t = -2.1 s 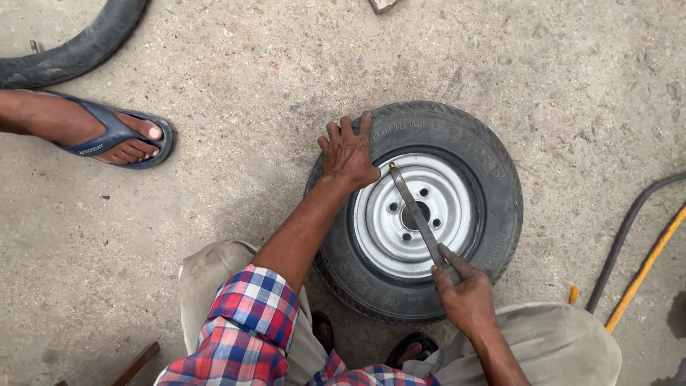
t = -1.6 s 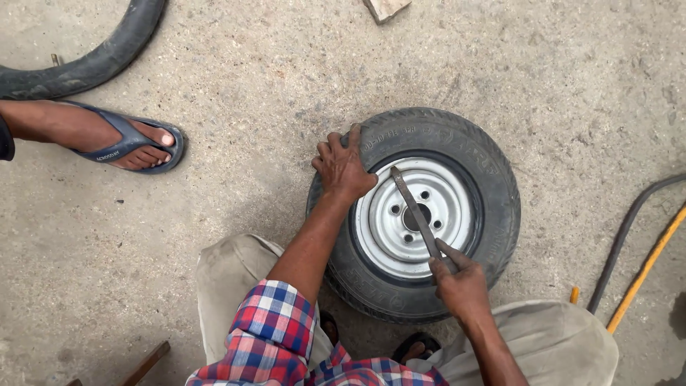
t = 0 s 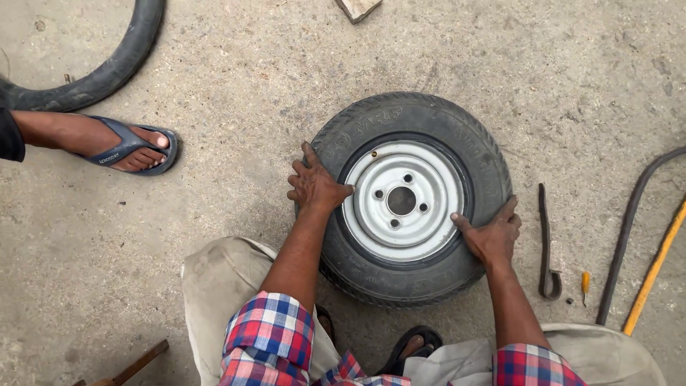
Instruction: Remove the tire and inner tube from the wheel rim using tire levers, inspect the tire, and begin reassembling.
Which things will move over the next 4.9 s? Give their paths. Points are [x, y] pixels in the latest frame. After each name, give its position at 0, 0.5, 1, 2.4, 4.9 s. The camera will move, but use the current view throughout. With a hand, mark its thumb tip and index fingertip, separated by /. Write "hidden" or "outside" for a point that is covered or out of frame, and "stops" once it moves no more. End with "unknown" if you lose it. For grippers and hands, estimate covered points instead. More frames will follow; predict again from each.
small tire on a silver rim: [403, 199] [406, 201] [405, 197] [502, 205] hidden
left hand: [352, 191]/[298, 143] [346, 197]/[289, 157] [323, 146]/[310, 162] [394, 271]/[401, 150] unknown
right hand: [461, 208]/[519, 196] [454, 209]/[517, 179] [453, 202]/[519, 176] [519, 266]/[589, 242] unknown

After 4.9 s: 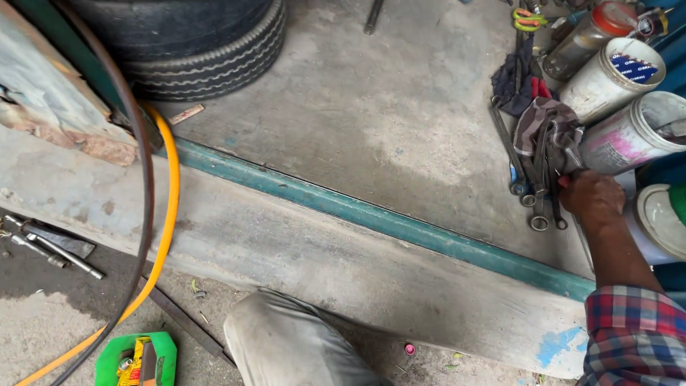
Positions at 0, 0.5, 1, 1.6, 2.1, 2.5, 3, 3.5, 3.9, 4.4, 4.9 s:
red-handled screwdriver: [564, 182] [538, 192] outside hidden hidden hidden hidden hidden hidden hidden hidden
right hand: [560, 180]/[579, 178] [533, 213]/[527, 202] outside unknown

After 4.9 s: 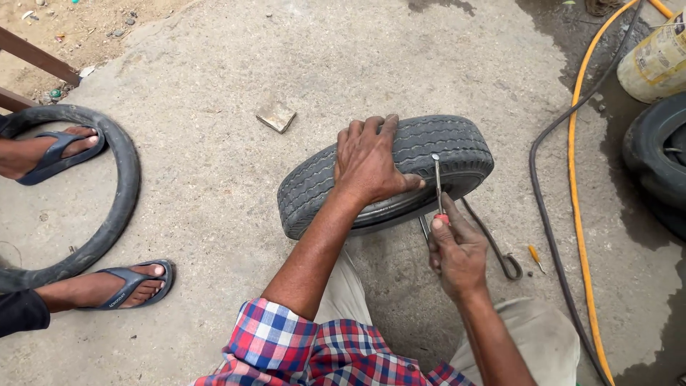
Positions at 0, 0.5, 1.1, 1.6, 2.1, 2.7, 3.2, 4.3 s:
red-handled screwdriver: [441, 209] [433, 206] [465, 194] [473, 191] [435, 205] [457, 210] [455, 200] [430, 195]
small silver nail: [435, 157] [437, 152] [435, 151] [433, 153] [435, 154] [429, 160] [416, 162] [452, 159]
left hand: [422, 193]/[396, 117] [421, 185]/[389, 113] [420, 190]/[391, 117] [421, 192]/[392, 119] [422, 187]/[391, 117] [424, 192]/[390, 119] [422, 193]/[395, 120] [428, 180]/[399, 114]
right hand: [433, 225]/[440, 198] [421, 216]/[432, 192] [460, 212]/[459, 188] [476, 204]/[470, 181] [422, 217]/[430, 193] [451, 219]/[450, 204] [454, 220]/[454, 197] [410, 205]/[434, 184]

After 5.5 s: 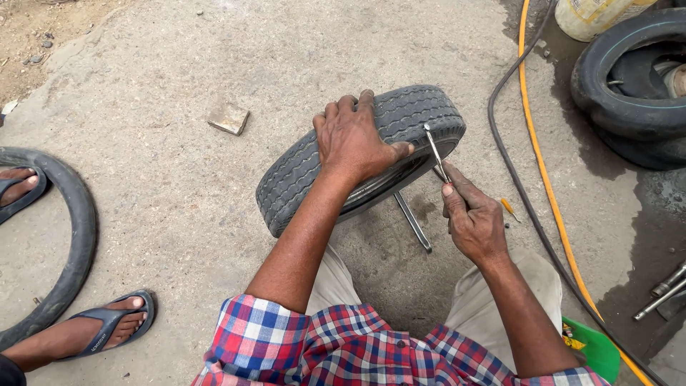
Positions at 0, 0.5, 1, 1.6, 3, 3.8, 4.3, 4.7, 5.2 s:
small tire on a silver rim: [360, 160] [363, 159] [374, 158] [372, 160] [367, 158] [365, 158] [361, 158] [355, 163] [351, 164]
red-handled screwdriver: [445, 176] [443, 168] [444, 168] [451, 167] [437, 182] [439, 174] [432, 169] [461, 128] [434, 115]
small silver nail: [427, 127] [423, 124] [422, 124] [427, 130] [425, 119] [428, 120] [427, 125] [427, 125] [460, 129]
right hand: [445, 189]/[447, 167] [440, 179]/[439, 155] [452, 174]/[449, 150] [452, 180]/[448, 157] [434, 186]/[444, 170] [446, 179]/[449, 157] [445, 154]/[437, 155] [444, 129]/[452, 120] [419, 130]/[432, 137]

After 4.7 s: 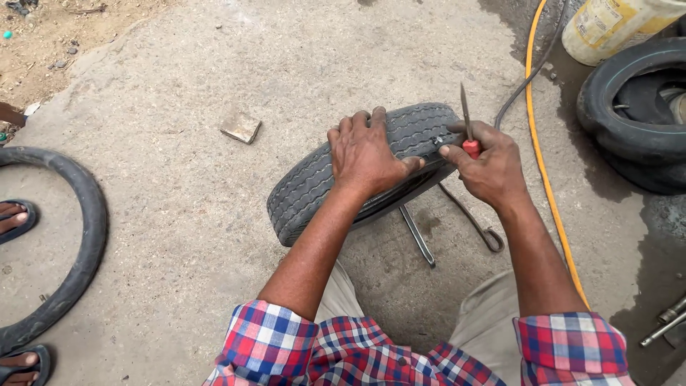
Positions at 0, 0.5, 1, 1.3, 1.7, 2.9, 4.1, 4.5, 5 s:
small tire on a silver rim: [364, 173] [360, 173] [365, 165] [366, 170] [373, 162] [374, 182] [340, 240] [393, 253] [398, 258]
red-handled screwdriver: [471, 140] [443, 127] [481, 95] [563, 140] [594, 200] [497, 271] stops
small silver nail: [438, 140] [470, 144] [501, 148] [522, 150] hidden hidden hidden hidden hidden
left hand: [420, 167]/[376, 112] [416, 170]/[376, 116] [413, 171]/[372, 117] [413, 166]/[373, 111] [414, 149]/[372, 98] unknown
right hand: [453, 142]/[461, 133] [428, 141]/[441, 149] [455, 118]/[460, 126] [528, 139]/[532, 143] [565, 192]/[565, 189] [377, 278]/[372, 260] [385, 225]/[413, 197] [434, 263]/[475, 235] [441, 277]/[490, 250]

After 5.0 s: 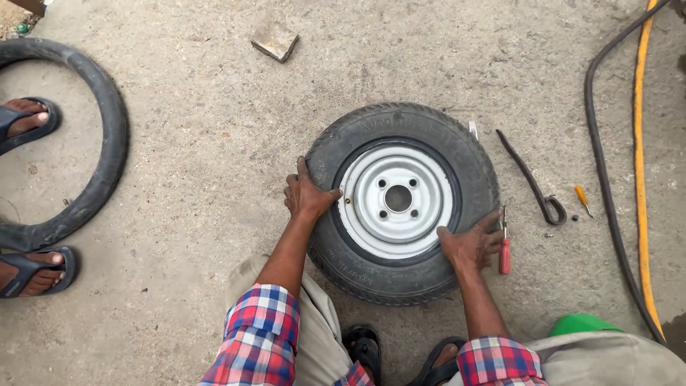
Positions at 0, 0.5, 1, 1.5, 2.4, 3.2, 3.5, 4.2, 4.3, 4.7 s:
small tire on a silver rim: [400, 203] [400, 201] [402, 212] [398, 208] [401, 207] [397, 208] [419, 194] [407, 194] [409, 195] [406, 188]
left hand: [345, 196]/[299, 159] [348, 207]/[299, 177] [347, 184]/[300, 149] [349, 194]/[315, 144] [349, 194]/[316, 143] [347, 192]/[313, 148] [329, 157]/[324, 172] [337, 148]/[326, 159] [366, 137]/[361, 140] [394, 131]/[405, 152]
right hand: [442, 230]/[505, 211] [450, 200]/[483, 165] [449, 235]/[507, 220] [443, 241]/[506, 223] [436, 249]/[495, 231] [543, 135]/[564, 91] [481, 196]/[509, 150] [447, 177]/[472, 122] [438, 166]/[452, 108] [446, 172]/[453, 115]

